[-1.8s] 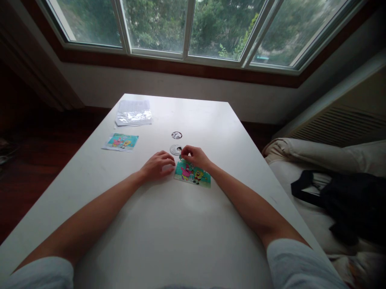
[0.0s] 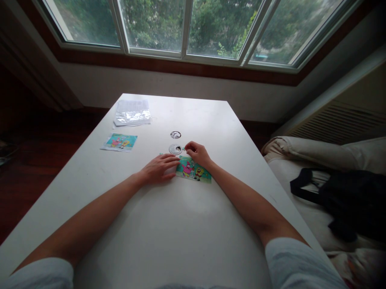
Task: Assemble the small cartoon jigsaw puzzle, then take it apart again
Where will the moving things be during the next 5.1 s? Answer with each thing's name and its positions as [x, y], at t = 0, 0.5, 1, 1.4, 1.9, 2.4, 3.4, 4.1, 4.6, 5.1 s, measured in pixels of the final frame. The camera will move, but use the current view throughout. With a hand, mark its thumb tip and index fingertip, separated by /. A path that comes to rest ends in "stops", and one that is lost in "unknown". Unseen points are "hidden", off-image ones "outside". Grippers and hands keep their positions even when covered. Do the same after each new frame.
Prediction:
cartoon jigsaw puzzle: [194, 169] [192, 171] [188, 170] [183, 167] [180, 166] [173, 167] [172, 167] [175, 168] stops
left hand: [174, 175]/[182, 165] [175, 175]/[181, 165] [172, 168]/[176, 165] [169, 161]/[170, 162] [173, 170]/[178, 164] [172, 170]/[175, 167] [174, 173]/[178, 169] [176, 175]/[182, 169] stops
right hand: [188, 151]/[185, 150] [191, 148]/[188, 146] [198, 145]/[195, 144] [193, 149]/[190, 146] [193, 148]/[192, 147] [193, 149]/[193, 147] [190, 150]/[188, 146] [187, 152]/[184, 150] [185, 153]/[188, 154] [187, 155]/[186, 153]

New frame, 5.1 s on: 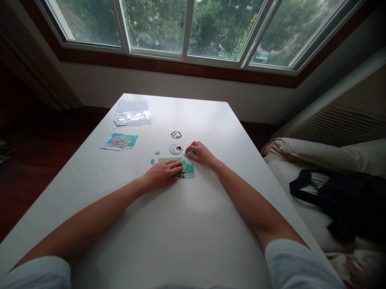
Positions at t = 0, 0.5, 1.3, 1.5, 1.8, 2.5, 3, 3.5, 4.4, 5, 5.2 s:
right hand: [188, 156]/[186, 153] [188, 156]/[185, 154] [186, 156]/[184, 153] [187, 155]/[184, 154] [186, 152]/[188, 152] [186, 152]/[187, 150] [185, 154]/[185, 153] [183, 157]/[185, 156] [184, 157]/[184, 157] [190, 149]/[188, 150] [193, 148]/[191, 149]

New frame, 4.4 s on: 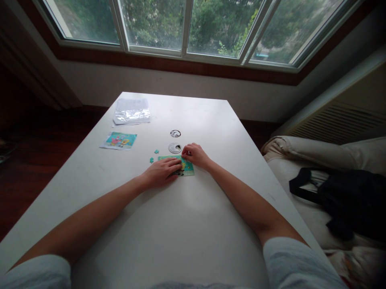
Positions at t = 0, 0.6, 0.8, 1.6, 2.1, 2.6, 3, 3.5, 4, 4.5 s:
teal jigsaw piece: [151, 160] [151, 160] [151, 160] [151, 158] [151, 149] [152, 150] [152, 150] [170, 155] [174, 156] [186, 157]
left hand: [177, 175]/[183, 168] [176, 174]/[182, 168] [176, 173]/[181, 168] [151, 163]/[150, 160] [152, 151]/[155, 148] [152, 152]/[153, 149] [155, 151]/[154, 150] [170, 156]/[169, 156] [173, 157]/[171, 157] [178, 178]/[184, 171]
right hand: [183, 156]/[183, 156] [189, 147]/[187, 148] [192, 147]/[190, 147] [190, 152]/[189, 152] [190, 152]/[189, 151] [190, 152]/[189, 152] [191, 150]/[190, 151] [178, 158]/[178, 157] [176, 158]/[177, 158] [185, 157]/[186, 157]

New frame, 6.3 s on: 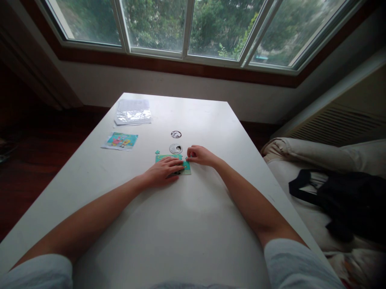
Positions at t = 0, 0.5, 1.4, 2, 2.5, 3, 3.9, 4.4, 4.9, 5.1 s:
teal jigsaw piece: [157, 152] [157, 152] [157, 152] [164, 151] [170, 151] [170, 152] [179, 151] [179, 151] [179, 150] [183, 150]
teal jigsaw piece: [188, 158] [196, 148] stops
left hand: [178, 177]/[185, 170] [181, 179]/[187, 170] [187, 178]/[193, 165] [176, 161]/[177, 158] [168, 154]/[170, 155] [170, 155]/[172, 151] [177, 161]/[180, 159] [179, 171]/[183, 170] stops
right hand: [187, 160]/[189, 158] [196, 143]/[197, 144] [197, 144]/[196, 146] [196, 147]/[195, 148] [196, 147]/[195, 148] [195, 147]/[194, 149] [182, 152]/[180, 150] [179, 152]/[180, 151] [181, 151]/[179, 150] [183, 150]/[182, 149]

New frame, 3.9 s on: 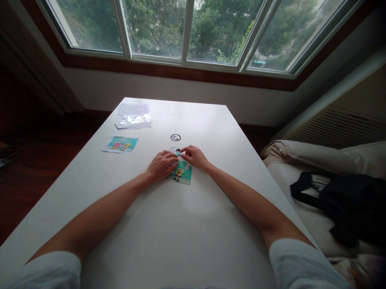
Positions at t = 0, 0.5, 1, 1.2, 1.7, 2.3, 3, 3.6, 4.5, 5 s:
teal jigsaw piece: [179, 154] [179, 154] [179, 154] [182, 153] [195, 161] hidden hidden hidden hidden hidden
left hand: [177, 164]/[180, 162] [179, 174]/[183, 173] [180, 174]/[184, 172] [181, 176]/[186, 172] [185, 184]/[193, 172] [183, 181]/[190, 170] stops
right hand: [182, 155]/[180, 153] [179, 155]/[180, 154] [181, 155]/[179, 154] [183, 154]/[182, 152] [194, 159]/[195, 158] [195, 158]/[195, 158] [193, 160]/[192, 160] [192, 160]/[193, 161] [197, 158]/[195, 156] [192, 160]/[189, 159]

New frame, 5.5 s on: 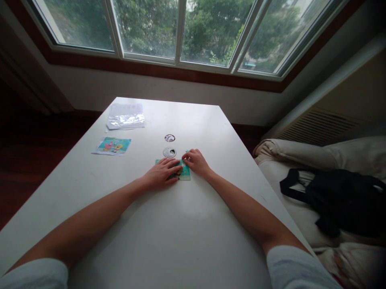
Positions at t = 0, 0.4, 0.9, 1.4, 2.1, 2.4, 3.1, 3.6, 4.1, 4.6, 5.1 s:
teal jigsaw piece: [187, 151] [187, 151] [187, 151] [188, 152] [190, 156] [190, 156] [188, 158] [185, 164] stops
right hand: [184, 160]/[183, 160] [188, 157]/[184, 158] [188, 159]/[186, 158] [189, 156]/[187, 152] [191, 158]/[189, 156] [192, 157]/[189, 154] [191, 158]/[189, 158] [185, 163]/[184, 163] stops

